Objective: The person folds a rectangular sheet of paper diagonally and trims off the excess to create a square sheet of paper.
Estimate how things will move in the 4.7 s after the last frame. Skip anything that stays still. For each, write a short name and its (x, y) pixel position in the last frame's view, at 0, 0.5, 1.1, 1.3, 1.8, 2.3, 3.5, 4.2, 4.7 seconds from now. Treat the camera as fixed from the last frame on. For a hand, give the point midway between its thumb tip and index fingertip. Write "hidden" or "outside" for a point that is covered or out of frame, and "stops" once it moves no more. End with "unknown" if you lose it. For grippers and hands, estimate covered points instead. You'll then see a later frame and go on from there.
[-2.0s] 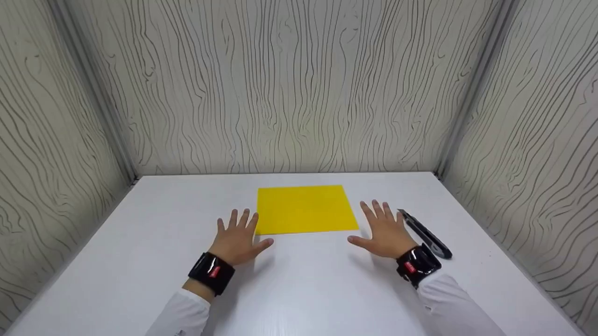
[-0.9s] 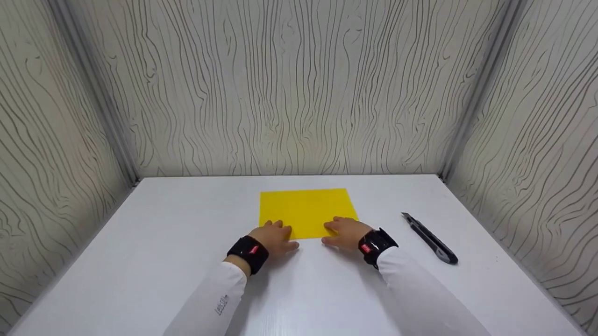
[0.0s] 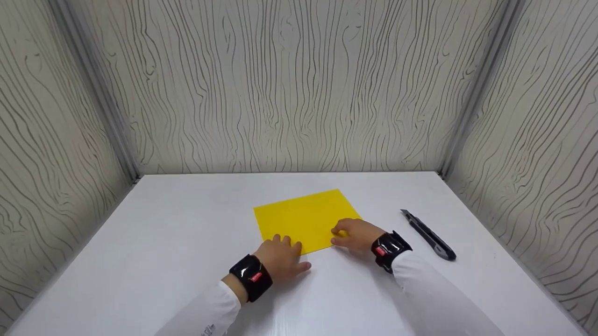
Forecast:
yellow sheet of paper: (306, 221) (306, 224) (307, 227) (307, 228) (307, 229) (308, 229) (318, 237) (316, 249) (322, 259)
left hand: (312, 265) (315, 270) (321, 276) (321, 276) (320, 279) (320, 277) (319, 274) (315, 272) (326, 281)
right hand: (339, 245) (341, 247) (343, 248) (343, 247) (344, 248) (345, 249) (332, 252) (329, 271) (340, 280)

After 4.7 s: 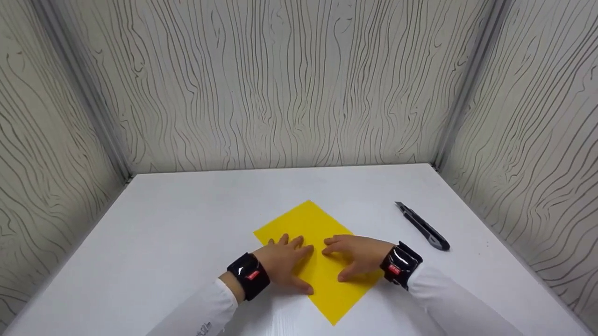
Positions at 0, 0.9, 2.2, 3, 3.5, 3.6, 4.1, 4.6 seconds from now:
yellow sheet of paper: (318, 253) (318, 250) (312, 240) (308, 235) (316, 236) (316, 237) (312, 241) (314, 243)
left hand: (323, 275) (324, 276) (305, 266) (297, 249) (295, 250) (295, 254) (299, 249) (315, 249)
right hand: (336, 273) (340, 282) (342, 273) (342, 253) (355, 247) (357, 247) (353, 249) (346, 251)

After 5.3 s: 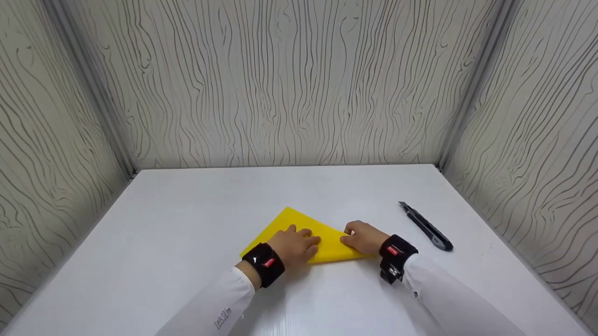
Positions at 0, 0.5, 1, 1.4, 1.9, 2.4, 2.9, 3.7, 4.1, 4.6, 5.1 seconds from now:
right hand: (349, 248) (349, 248) (347, 244) (339, 256) (331, 267) (335, 269) (338, 268) (344, 271) (347, 276) (351, 279) (351, 281)

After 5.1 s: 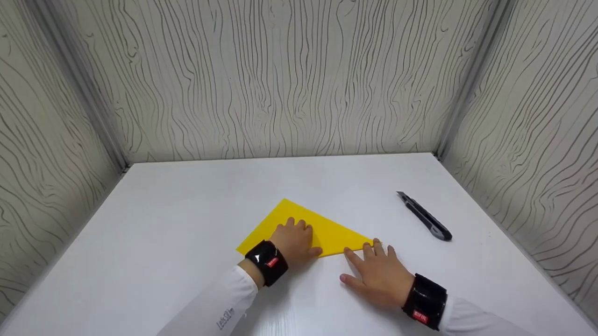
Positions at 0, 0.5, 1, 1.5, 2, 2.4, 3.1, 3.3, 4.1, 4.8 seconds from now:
yellow sheet of paper: (315, 227) (314, 226) (312, 225) (312, 223) (311, 223) (309, 225) (304, 225) (301, 229) stops
left hand: (323, 248) (323, 249) (323, 248) (323, 248) (320, 249) (313, 251) (311, 265) (317, 270) (333, 276) (332, 277)
right hand: (350, 273) (350, 269) (341, 253) (335, 250) (336, 250) (336, 249) (336, 250) (336, 249) (336, 255) (347, 267)

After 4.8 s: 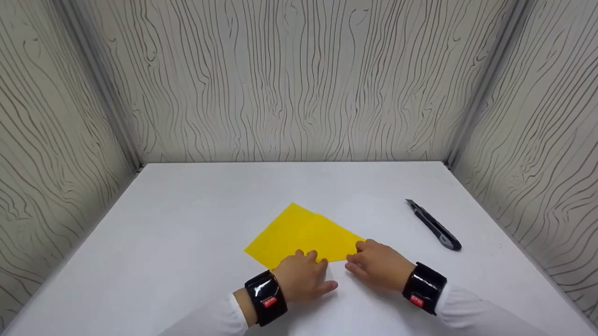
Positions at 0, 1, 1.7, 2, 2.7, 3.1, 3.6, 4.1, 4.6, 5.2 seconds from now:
yellow sheet of paper: (306, 236) (305, 238) (307, 237) (308, 236) (310, 230) (314, 223) (318, 221) (318, 216) (313, 208) (326, 216)
left hand: (338, 282) (320, 293) (316, 285) (303, 270) (298, 258) (304, 245) (298, 242) (312, 225) stops
right hand: (354, 273) (370, 273) (370, 271) (368, 271) (362, 264) (357, 250) (359, 240) (355, 239) (345, 245) (358, 222)

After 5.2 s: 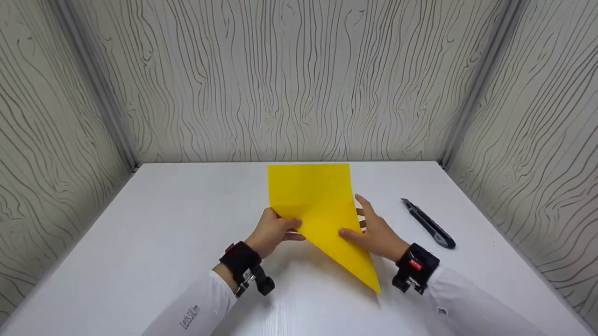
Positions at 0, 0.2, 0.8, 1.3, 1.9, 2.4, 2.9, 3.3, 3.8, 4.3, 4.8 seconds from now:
yellow sheet of paper: (322, 215) (327, 220) (328, 219) (328, 219) (331, 221) (328, 229) (332, 232) (343, 240) stops
left hand: (309, 221) (312, 225) (306, 219) (297, 217) (295, 216) (301, 223) (302, 223) (301, 223) (296, 223) (303, 226) (304, 229)

